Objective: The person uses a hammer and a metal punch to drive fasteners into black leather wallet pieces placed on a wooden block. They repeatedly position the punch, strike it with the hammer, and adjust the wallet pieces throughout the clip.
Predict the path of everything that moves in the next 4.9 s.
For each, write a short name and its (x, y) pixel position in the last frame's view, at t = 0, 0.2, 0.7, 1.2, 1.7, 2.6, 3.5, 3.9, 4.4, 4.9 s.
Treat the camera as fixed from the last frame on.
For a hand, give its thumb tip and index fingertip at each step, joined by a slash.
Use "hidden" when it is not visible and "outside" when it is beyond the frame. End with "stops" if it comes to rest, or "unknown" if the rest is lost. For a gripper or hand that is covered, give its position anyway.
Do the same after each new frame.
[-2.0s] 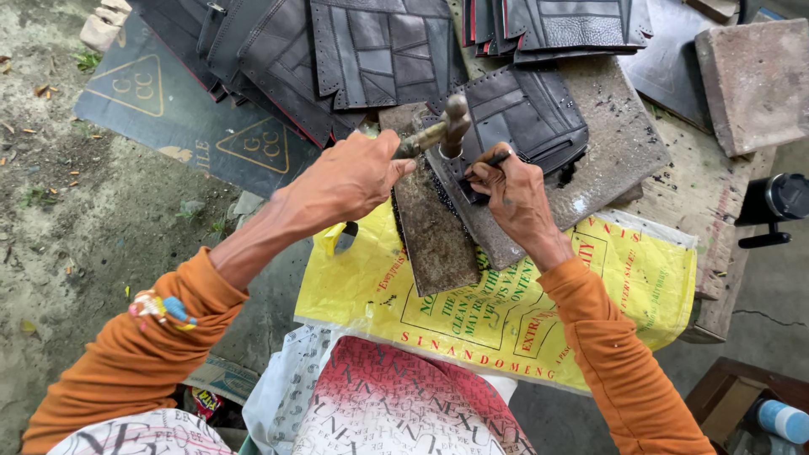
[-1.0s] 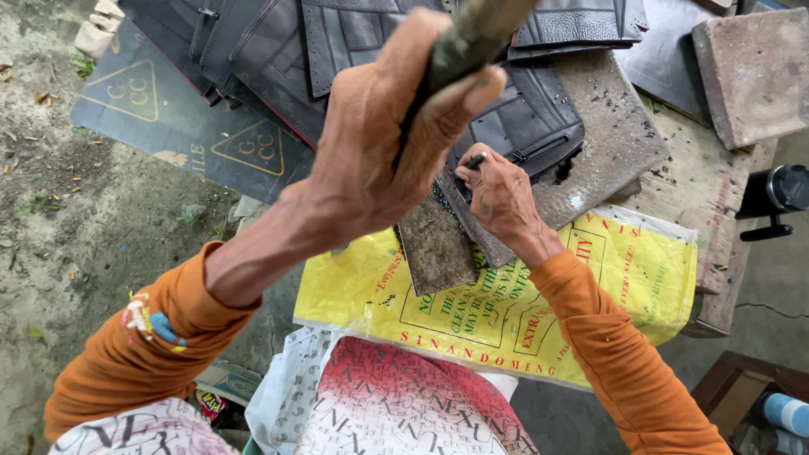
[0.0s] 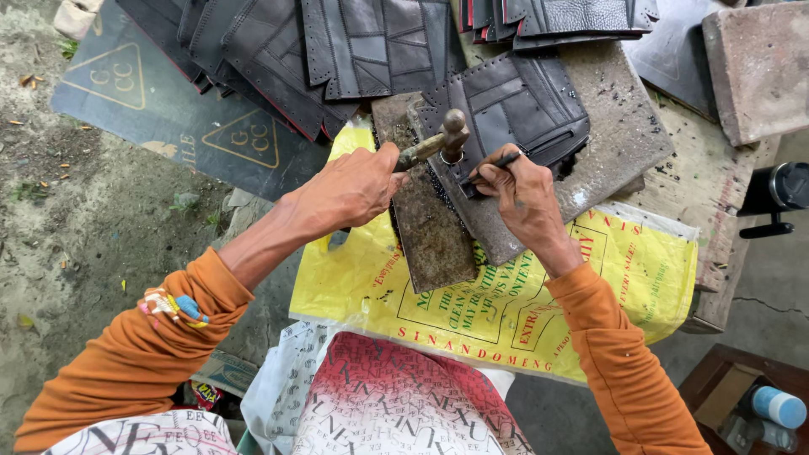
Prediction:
ball-peen hammer with wooden handle: (404, 159) (405, 158) (419, 138) (489, 67) (414, 156) (410, 157) (440, 144) (461, 134) (462, 157) (358, 165)
thin metal punch: (493, 167) (491, 166) (486, 165) (483, 170) (490, 170) (495, 169) (490, 179) (486, 177) (484, 180) (570, 192)
left hand: (402, 179)/(378, 171) (404, 178)/(378, 170) (416, 160)/(391, 158) (486, 110)/(460, 93) (418, 173)/(391, 167) (409, 176)/(382, 169) (440, 169)/(413, 167) (461, 173)/(433, 165) (480, 176)/(455, 179) (368, 176)/(355, 162)
right hand: (486, 164)/(485, 171) (484, 164)/(484, 170) (476, 166)/(481, 173) (471, 172)/(478, 174) (479, 167)/(487, 176) (487, 169)/(487, 177) (481, 182)/(485, 180) (476, 182)/(488, 179) (473, 187)/(478, 179) (583, 178)/(561, 182)

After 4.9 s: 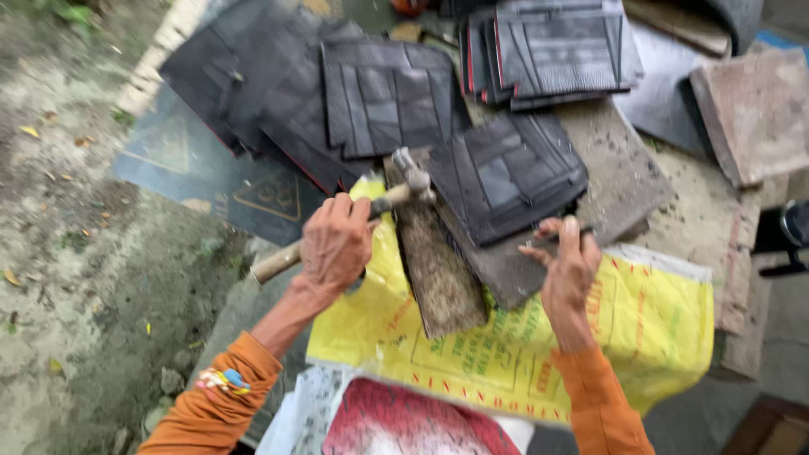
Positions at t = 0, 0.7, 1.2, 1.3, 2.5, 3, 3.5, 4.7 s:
thin metal punch: (562, 234) (580, 252) (565, 252) (563, 251) hidden hidden outside hidden
black patchwork leather wallet piece: (508, 174) (546, 84) (394, 116) (395, 116) (327, 96) (327, 96) (317, 100) (377, 116)
large stack of black leather wallet pieces: (297, 95) (297, 95) (297, 95) (297, 95) (297, 95) (297, 95) (297, 95) (305, 81)
square pinkish slab: (756, 116) (756, 116) (756, 116) (756, 116) (750, 129) (768, 124) (735, 125) (680, 98)
left hand: (375, 223)/(364, 211) (478, 92)/(494, 75) (377, 104)/(364, 55) (377, 104)/(364, 53) unknown
right hand: (573, 221)/(554, 225) (586, 243)/(568, 242) (567, 245)/(552, 243) (565, 242)/(550, 241) (776, 171)/(759, 198) (808, 162)/outside outside (418, 118)/(446, 84)

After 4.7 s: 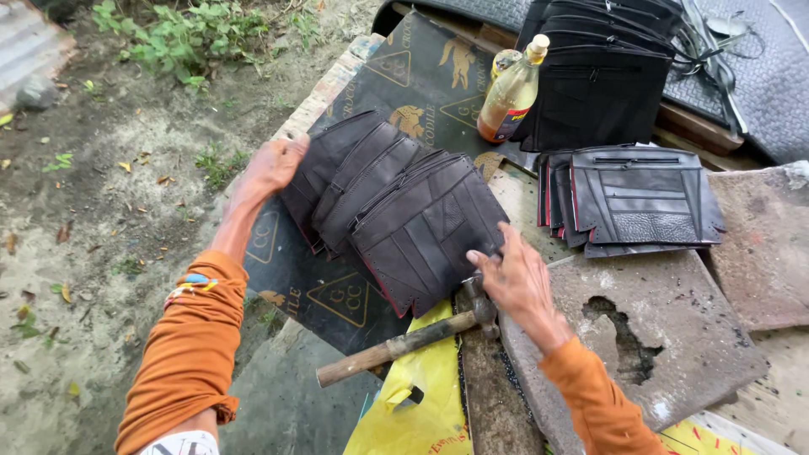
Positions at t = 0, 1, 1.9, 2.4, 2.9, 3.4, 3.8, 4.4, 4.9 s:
black patchwork leather wallet piece: (430, 234) (422, 238) (409, 240) (389, 235) (623, 424) outside outside outside outside
large stack of black leather wallet pieces: (367, 190) (358, 198) (376, 202) (369, 194) (617, 352) outside outside outside outside
small stack of red-edged black leather pieces: (622, 202) (622, 202) (622, 202) (622, 202) (622, 202) (622, 202) (622, 202) (622, 202) (663, 222)
black leather wallet piece with pebbled patch: (642, 196) (642, 196) (642, 196) (642, 196) (642, 196) (642, 196) (642, 196) (642, 196) (674, 214)
left hand: (307, 141)/(294, 155) (261, 209)/(277, 186) (373, 257)/(337, 215) (334, 248)/(321, 218) (560, 366)/(544, 305) outside outside outside (615, 201)/(572, 179)
right hand: (471, 255)/(504, 223) (448, 266)/(502, 212) (466, 270)/(495, 222) (601, 304)/(607, 288) outside/(723, 397) outside outside outside outside

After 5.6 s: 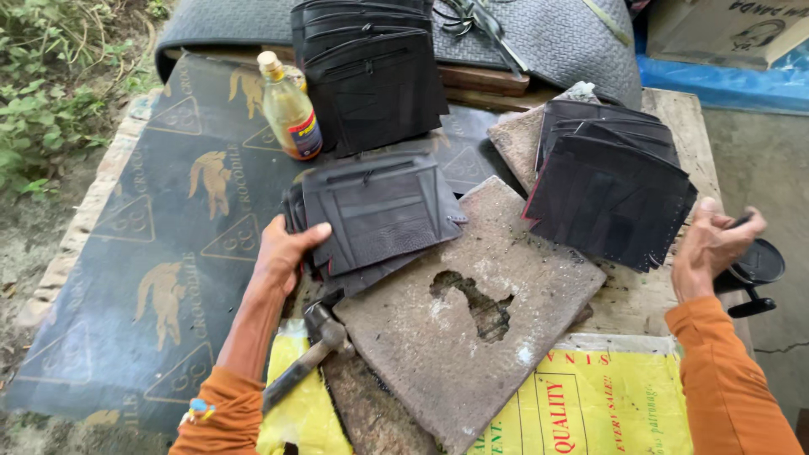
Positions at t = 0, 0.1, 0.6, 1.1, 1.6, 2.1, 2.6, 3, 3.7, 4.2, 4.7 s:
ball-peen hammer with wooden handle: (293, 373) (293, 373) (293, 373) (293, 373) (293, 373) (293, 373) (293, 373) (293, 373) (349, 322) (322, 330) (335, 318)
thin metal punch: (737, 222) (728, 223) (533, 366) (413, 258) (601, 378) (545, 352) (533, 358) (476, 360) (388, 334) (374, 337) (373, 337)
small stack of red-edged black leather pieces: (369, 225) (362, 233) (348, 219) stops
black leather wallet piece with pebbled patch: (382, 211) (369, 218) (371, 210) (272, 252) (451, 370) (452, 337) (441, 346) (431, 355) (421, 351) stops
left hand: (331, 229)/(318, 215) (328, 251)/(275, 218) (341, 234)/(311, 176) (236, 257)/(206, 211) (387, 344)/(369, 310) (381, 328)/(374, 290) (375, 331)/(378, 304) (371, 332)/(371, 310) (327, 315)/(328, 308) (287, 404)/(267, 402) (282, 437)/(266, 424)
right hand: (703, 203)/(739, 207) (710, 221)/(716, 215) (524, 365)/(523, 358) (403, 264)/(404, 262) (572, 376)/(582, 368) (520, 353)/(539, 342) (508, 357)/(523, 345) (459, 361)/(470, 350) (380, 335)/(383, 337) (365, 337)/(370, 339) (359, 345)/(367, 345)

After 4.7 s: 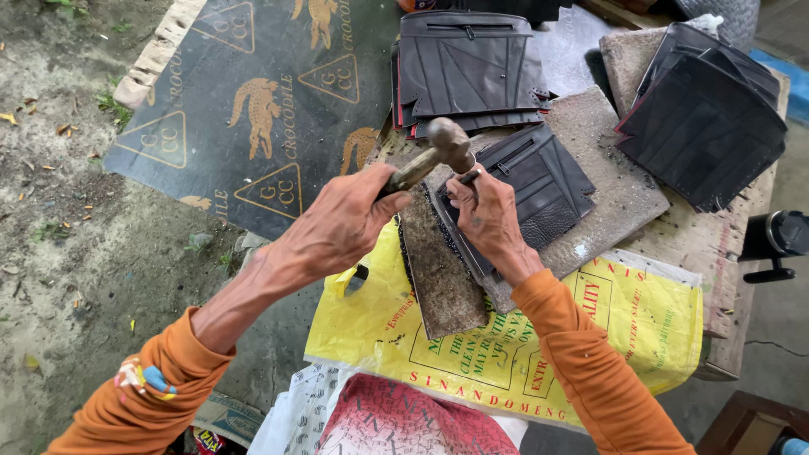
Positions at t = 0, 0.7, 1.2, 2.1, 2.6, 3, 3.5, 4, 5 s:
ball-peen hammer with wooden handle: (394, 183) (461, 106) (405, 159) (439, 153) (411, 172) (395, 195) (393, 158) (427, 177) (422, 159)
thin metal punch: (465, 178) (459, 178) (470, 177) (460, 181) (470, 186) (490, 189) (479, 187) (469, 188) (483, 185)
left hand: (411, 196)/(393, 187) (472, 127)/(450, 124) (418, 174)/(392, 168) (451, 168)/(424, 165) (416, 193)/(389, 187) (397, 209)/(377, 202) (404, 171)/(384, 174) (452, 185)/(421, 177) (431, 175)/(405, 171)
right hand: (452, 180)/(455, 186) (450, 180)/(451, 181) (457, 178)/(460, 184) (449, 184)/(459, 188) (460, 184)/(465, 190) (483, 182)/(476, 190) (470, 185)/(470, 195) (460, 180)/(463, 190) (468, 186)/(473, 195)

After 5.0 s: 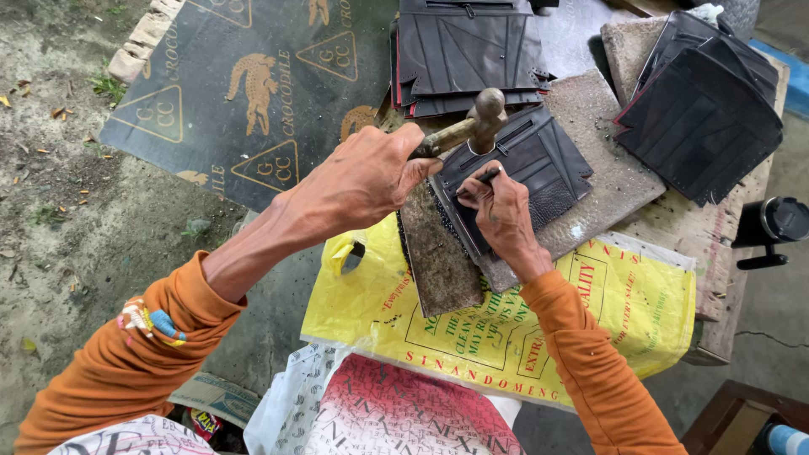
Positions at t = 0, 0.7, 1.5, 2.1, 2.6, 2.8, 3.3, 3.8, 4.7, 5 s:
ball-peen hammer with wooden handle: (423, 149) (434, 175) (462, 133) (413, 190) (407, 170) (427, 168) (440, 183) (427, 166) (418, 173) (408, 191)
thin metal punch: (484, 177) (476, 186) (478, 187) (495, 192) (489, 195) (486, 192) (480, 193) (488, 195) (507, 193) (502, 191)
left hand: (432, 167)/(405, 161) (446, 185)/(420, 176) (487, 152)/(457, 145) (419, 204)/(395, 196) (418, 186)/(388, 181) (437, 183)/(409, 175) (450, 198)/(430, 189) (433, 185)/(410, 171) (424, 191)/(395, 181) (411, 206)/(389, 196)
right hand: (469, 178)/(474, 187) (465, 187)/(469, 190) (464, 187)/(472, 200) (486, 185)/(481, 195) (477, 192)/(477, 201) (472, 191)/(475, 200) (475, 196)/(470, 195) (478, 195)/(478, 203) (502, 191)/(499, 202) (500, 184)/(496, 190)

